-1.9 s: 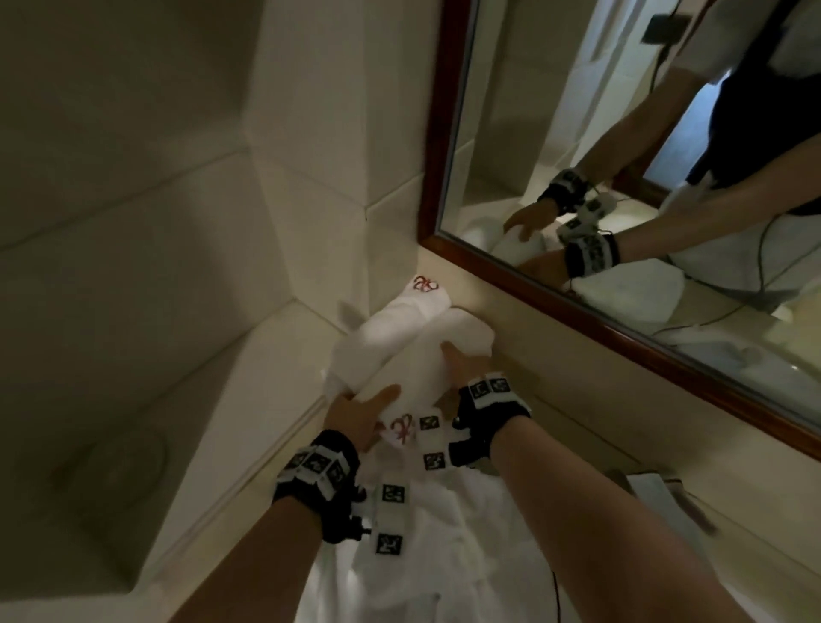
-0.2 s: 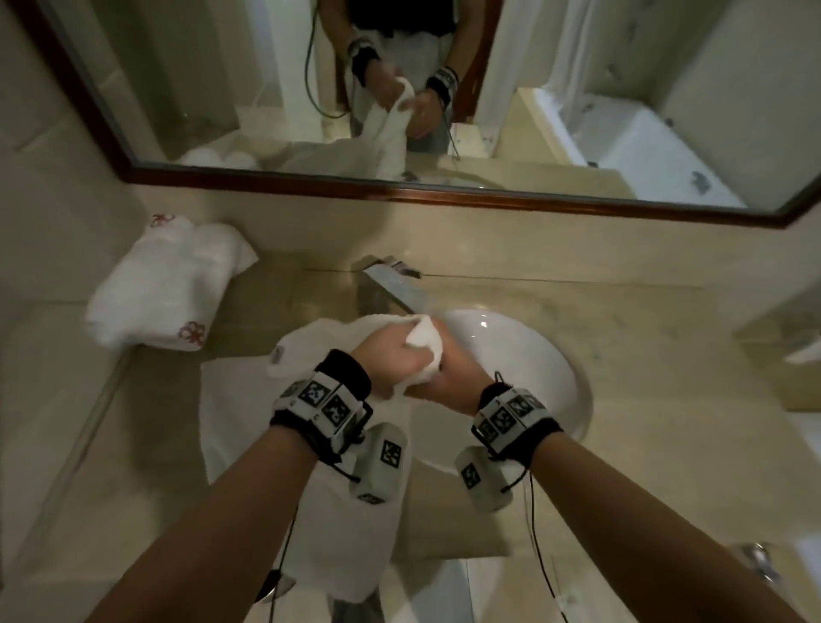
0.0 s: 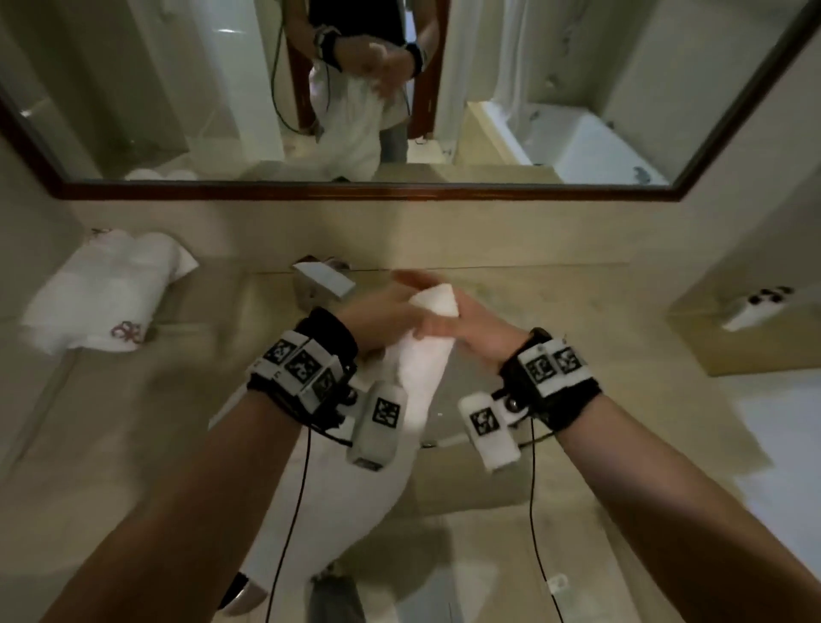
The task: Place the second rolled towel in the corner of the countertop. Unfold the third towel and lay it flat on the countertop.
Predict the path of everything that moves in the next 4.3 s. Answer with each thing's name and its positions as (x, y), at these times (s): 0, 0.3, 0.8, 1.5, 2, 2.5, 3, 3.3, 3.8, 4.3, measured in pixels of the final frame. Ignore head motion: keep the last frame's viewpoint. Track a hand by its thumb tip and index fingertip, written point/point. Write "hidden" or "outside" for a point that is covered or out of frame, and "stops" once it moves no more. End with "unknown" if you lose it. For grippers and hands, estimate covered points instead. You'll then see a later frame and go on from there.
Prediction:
white hand towel with red flower logo: (353, 469) (593, 530) (668, 499) (678, 424) (713, 416) (643, 378) (583, 367) (577, 360) (581, 372) (579, 371)
left hand: (436, 319)/(442, 316) (628, 390)/(636, 384) (725, 396)/(709, 397) (735, 292)/(731, 303) (683, 309)/(664, 309) (561, 285)/(549, 267) (494, 277)/(483, 284) (481, 280)/(478, 280) (536, 311)/(520, 293) (541, 323)/(518, 296)
right hand: (405, 344)/(393, 286) (597, 333)/(581, 368) (696, 386)/(732, 389) (712, 423)/(687, 407) (777, 307)/(791, 314) (706, 268)/(694, 262) (617, 259)/(614, 258) (581, 268)/(587, 250) (602, 298)/(606, 288) (599, 274)/(600, 265)

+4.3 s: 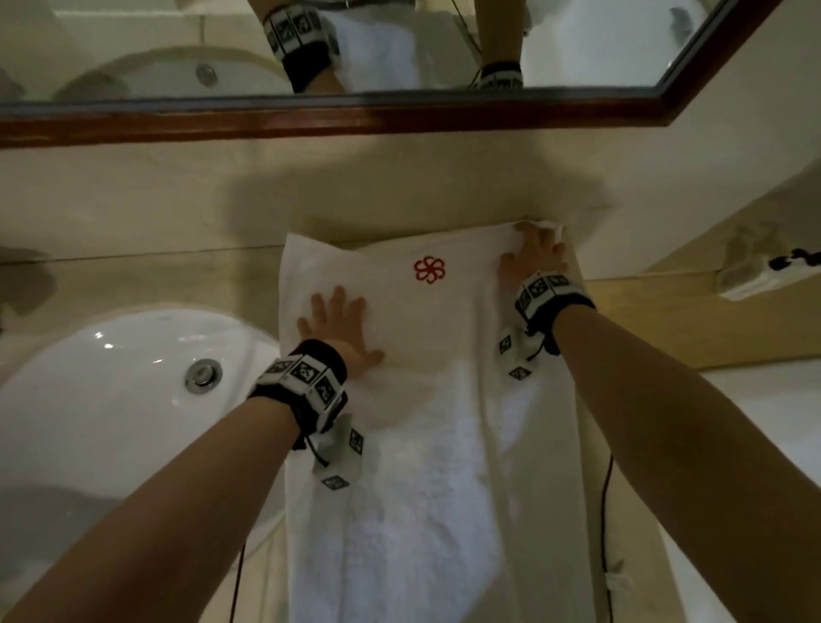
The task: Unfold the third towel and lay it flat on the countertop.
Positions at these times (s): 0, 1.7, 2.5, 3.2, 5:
white hand towel with red flower logo: (436, 430) (449, 503) (457, 534) (449, 490) (498, 443)
left hand: (382, 354)/(359, 297) outside outside (353, 584)/(345, 526) (577, 268)/(545, 266)
right hand: (509, 253)/(520, 231) (627, 596)/(619, 578) outside (545, 553)/(564, 501) (596, 416)/(620, 424)

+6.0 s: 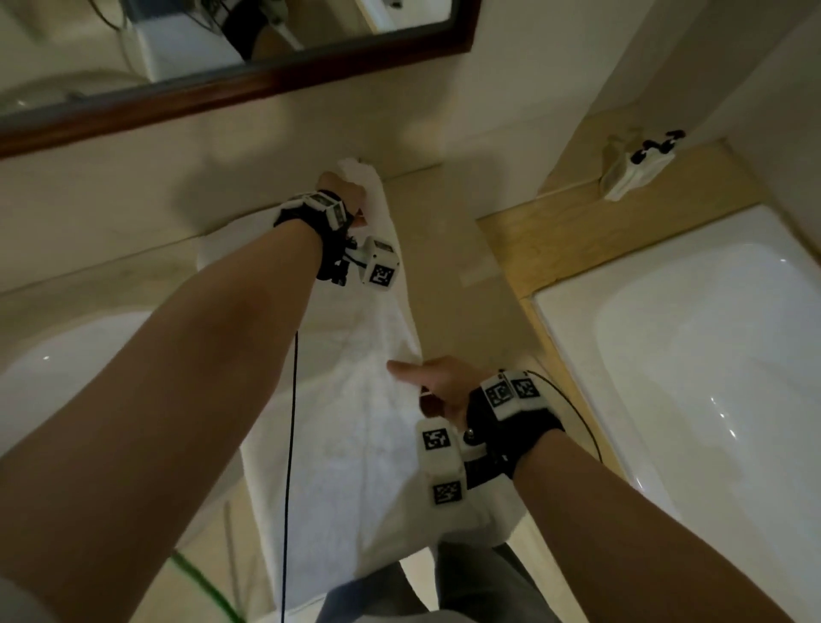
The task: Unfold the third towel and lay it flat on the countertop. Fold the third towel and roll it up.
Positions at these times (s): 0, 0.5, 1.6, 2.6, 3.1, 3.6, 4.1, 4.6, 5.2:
white hand towel with red flower logo: (349, 392) (279, 397) (354, 391) (361, 363) (361, 360) (354, 356) (362, 369) (365, 391) (369, 401)
left hand: (364, 191)/(355, 196) (201, 238)/(208, 226) (261, 275)/(266, 256) (253, 245)/(234, 245) (264, 235)/(245, 227) (251, 249)/(252, 236) (262, 251)/(260, 233) (280, 268)/(277, 270) (288, 297)/(294, 279)
right hand: (386, 369)/(414, 392) (232, 455)/(243, 451) (415, 360)/(424, 353) (341, 200)/(347, 196) (359, 211)/(358, 191) (368, 223)/(362, 221) (354, 237)/(352, 221) (354, 252)/(352, 239) (392, 300)/(369, 280)

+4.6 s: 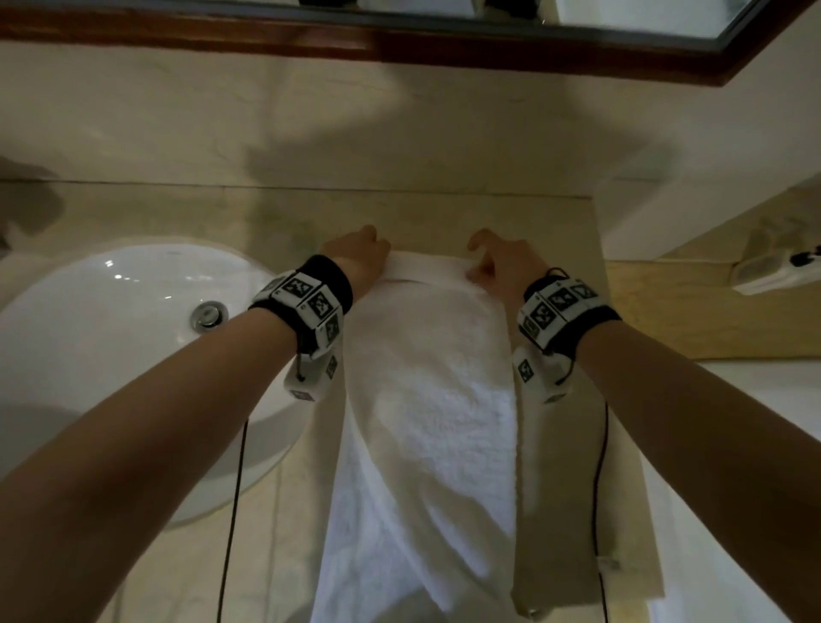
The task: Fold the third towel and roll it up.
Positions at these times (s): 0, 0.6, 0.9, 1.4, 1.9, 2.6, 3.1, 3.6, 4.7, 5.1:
white hand towel with red flower logo: (427, 430) (430, 444) (427, 452) (424, 454) (423, 462) (442, 434) (442, 441) (443, 449) (433, 451) (423, 452)
left hand: (382, 259)/(375, 257) (382, 297)/(393, 277) (378, 304)/(375, 295) (365, 331)/(373, 309) (385, 323)/(382, 290) (381, 282)/(385, 254) (394, 443)/(406, 432) (409, 509)/(433, 527) (390, 412)/(359, 400) (350, 371)/(338, 361)
right hand: (467, 270)/(467, 253) (487, 336)/(472, 305) (466, 309)/(473, 295) (469, 322)/(471, 292) (466, 343)/(473, 306) (480, 298)/(485, 264) (489, 288)/(486, 261) (498, 310)/(491, 299) (471, 303)/(478, 259) (464, 298)/(478, 264)

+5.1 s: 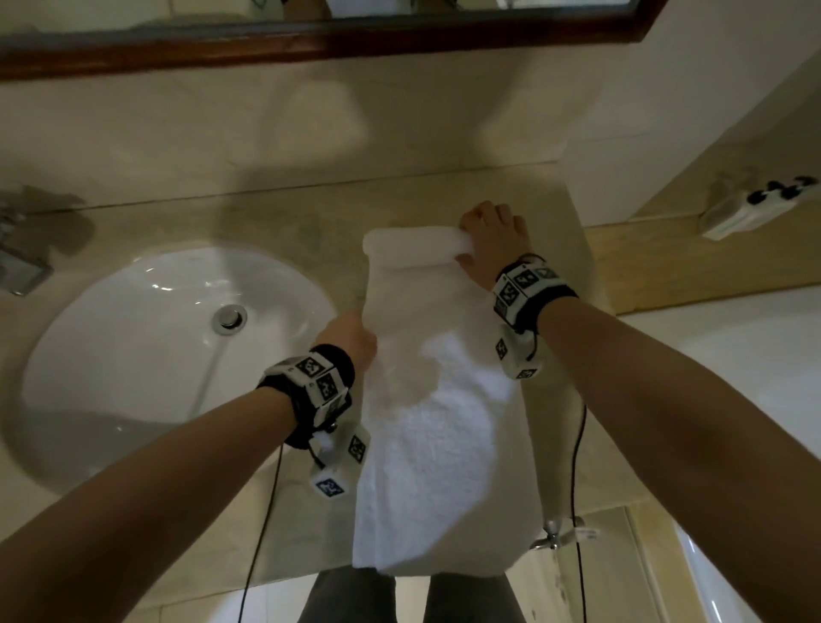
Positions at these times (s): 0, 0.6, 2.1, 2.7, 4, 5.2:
white hand towel with red flower logo: (443, 396) (443, 396) (447, 379) (448, 380) (445, 377) (453, 389)
left hand: (368, 332)/(356, 329) (404, 277)/(409, 239) (418, 295)/(416, 254) (429, 306)/(425, 257) (406, 372)/(410, 330) (426, 378)/(410, 361)
right hand: (458, 255)/(466, 225) (463, 274)/(471, 258) (481, 297)/(490, 261) (477, 309)/(491, 287) (473, 376)/(477, 334) (475, 374)/(484, 354)

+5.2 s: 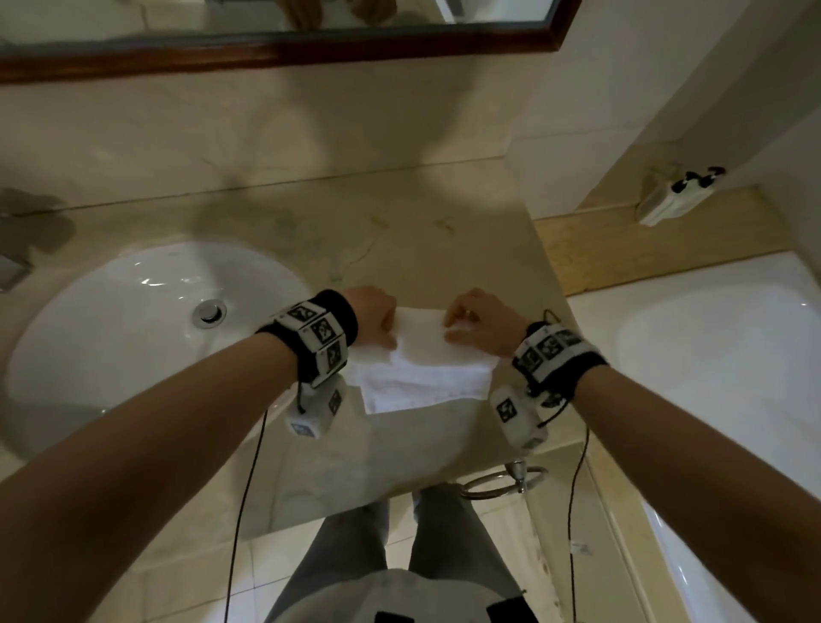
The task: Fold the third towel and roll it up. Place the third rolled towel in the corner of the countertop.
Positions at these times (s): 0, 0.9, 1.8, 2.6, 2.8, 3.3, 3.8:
white hand towel with red flower logo: (421, 349) (426, 360) (115, 361) outside outside outside outside
left hand: (396, 340)/(382, 326) (404, 399)/(403, 329) (124, 421)/(67, 360) outside outside outside outside
right hand: (439, 334)/(447, 318) (447, 384)/(440, 319) (177, 354)/(118, 308) outside outside outside outside

